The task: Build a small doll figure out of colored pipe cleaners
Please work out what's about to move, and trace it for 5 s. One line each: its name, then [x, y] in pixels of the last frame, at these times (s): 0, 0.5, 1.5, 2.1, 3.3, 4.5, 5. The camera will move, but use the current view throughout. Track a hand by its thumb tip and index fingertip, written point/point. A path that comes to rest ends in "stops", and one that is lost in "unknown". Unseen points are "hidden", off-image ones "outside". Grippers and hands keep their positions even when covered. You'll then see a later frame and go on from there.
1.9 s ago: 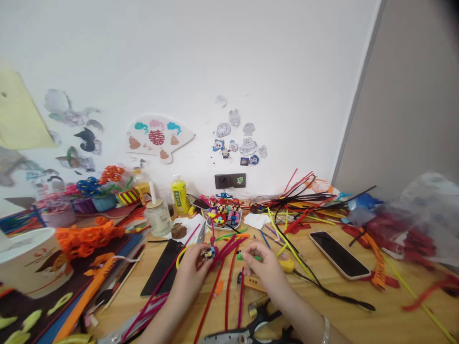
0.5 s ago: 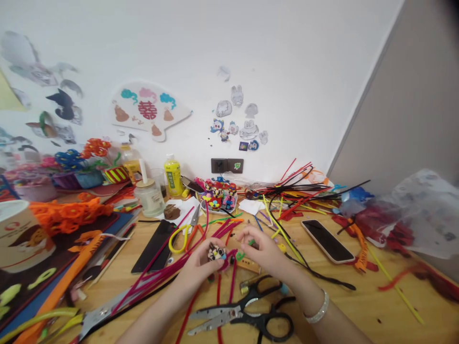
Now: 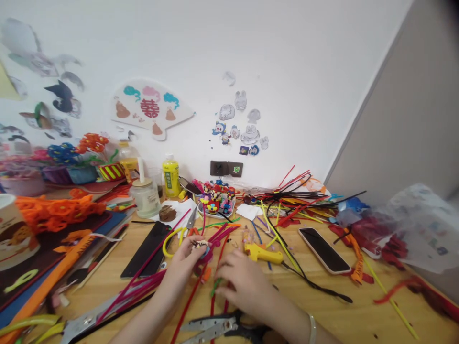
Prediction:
yellow hot glue gun: [261, 253] [257, 238] [261, 249] stops
right hand: [224, 283]/[220, 277] [263, 246]/[256, 235] [254, 254]/[254, 252] stops

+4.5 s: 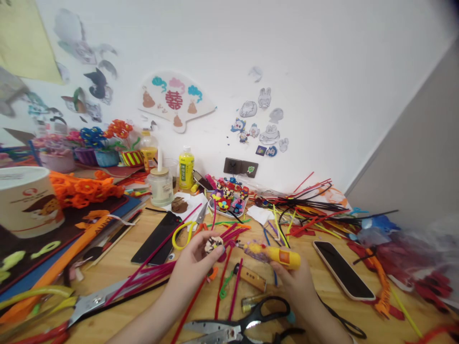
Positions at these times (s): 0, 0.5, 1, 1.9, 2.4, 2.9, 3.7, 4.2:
small pipe cleaner doll: [214, 247] [214, 246] [213, 245] [212, 247] [225, 263] [221, 268] [222, 274] [222, 274]
coiled green pipe cleaner: [223, 290] [223, 290] [223, 290] [230, 275] [250, 250] [245, 264] [241, 274] [241, 273]
yellow hot glue gun: [278, 256] [277, 256] [269, 251] [275, 264] stops
left hand: [226, 245]/[220, 237] [226, 245]/[220, 235] [224, 242]/[217, 236] [224, 245]/[213, 239] [239, 265]/[225, 257] [231, 267]/[230, 257] [232, 270]/[232, 262] [232, 272]/[233, 261]
right hand: [269, 260]/[266, 257] [268, 261]/[267, 259] [275, 256]/[270, 246] [236, 271]/[235, 276] [254, 252]/[256, 255] [250, 258]/[248, 264] [243, 267]/[243, 274] [243, 266]/[244, 271]

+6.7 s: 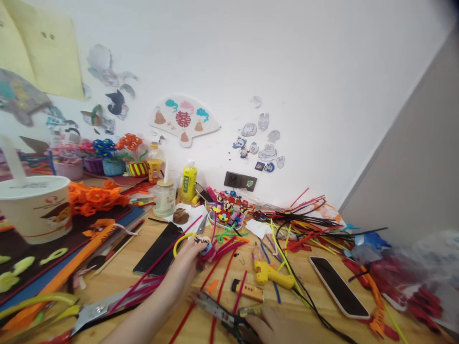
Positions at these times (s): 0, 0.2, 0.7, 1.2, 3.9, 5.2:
small pipe cleaner doll: [204, 245] [192, 234] [202, 243] hidden [212, 255] [211, 252]
black-handled scissors: [233, 322] [242, 303] [261, 281] [257, 281] hidden hidden
left hand: [210, 240]/[208, 239] [204, 233]/[199, 228] [210, 239]/[208, 232] unknown
right hand: outside/[243, 313] [266, 339]/[248, 301] [255, 304]/[251, 274] [257, 305]/[248, 281] unknown

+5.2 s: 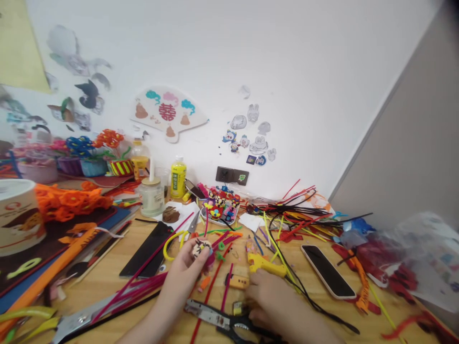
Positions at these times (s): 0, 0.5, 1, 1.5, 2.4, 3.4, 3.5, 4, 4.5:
small pipe cleaner doll: [202, 250] [214, 257] [221, 268] [225, 274] [225, 276] [227, 278] [227, 278] [227, 279] [228, 282]
translucent yellow lighter: [240, 308] [248, 274] [257, 270] [255, 278] [250, 276] stops
left hand: [213, 246]/[207, 242] [217, 251]/[218, 247] [232, 272]/[225, 259] [231, 282]/[230, 264] [229, 285]/[229, 266] [229, 287]/[234, 267] [229, 286]/[233, 266] [229, 288]/[234, 270] [229, 290]/[235, 271]

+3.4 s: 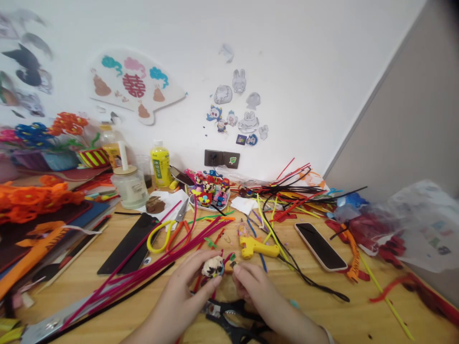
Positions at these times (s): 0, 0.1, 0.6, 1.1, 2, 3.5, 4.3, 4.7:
small pipe cleaner doll: [213, 268] [213, 267] [213, 268] [214, 271] [214, 272] [211, 264] [212, 266] [207, 260]
translucent yellow lighter: [235, 266] [235, 265] [238, 262] [237, 264] [237, 264] [239, 265] [236, 265] [244, 254]
left hand: [216, 276]/[221, 255] [215, 275]/[220, 254] [215, 277]/[221, 258] [216, 279]/[223, 259] [217, 279]/[224, 260] [222, 271]/[219, 254] [220, 275]/[220, 255] [217, 265]/[212, 253]
right hand: [231, 264]/[237, 284] [232, 264]/[238, 284] [236, 262]/[240, 282] [236, 265]/[242, 283] [236, 265]/[241, 283] [236, 259]/[244, 283] [234, 261]/[240, 288] [244, 250]/[247, 277]

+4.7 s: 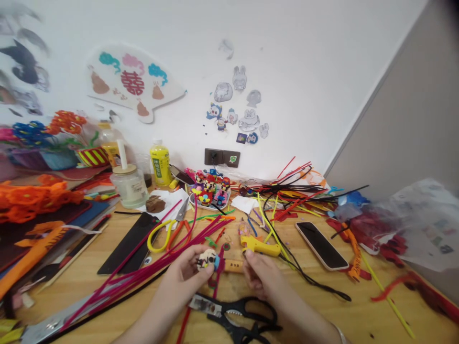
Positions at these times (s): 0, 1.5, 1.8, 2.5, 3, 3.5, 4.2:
small pipe cleaner doll: [208, 260] [206, 245] [198, 243] [200, 246] [216, 262] [220, 266] [219, 267]
translucent yellow lighter: [245, 254] [251, 242] [245, 261] [241, 291] [236, 299] stops
left hand: [219, 265]/[213, 253] [208, 253]/[196, 244] [206, 249]/[194, 228] [203, 253]/[196, 231] [218, 275]/[215, 249] [214, 283]/[220, 249] [206, 272]/[217, 251]
right hand: [246, 250]/[249, 277] [250, 242]/[253, 249] [238, 265]/[241, 260] [235, 304]/[238, 290] [224, 271]/[218, 271] [225, 275]/[221, 273] [223, 275]/[224, 275]

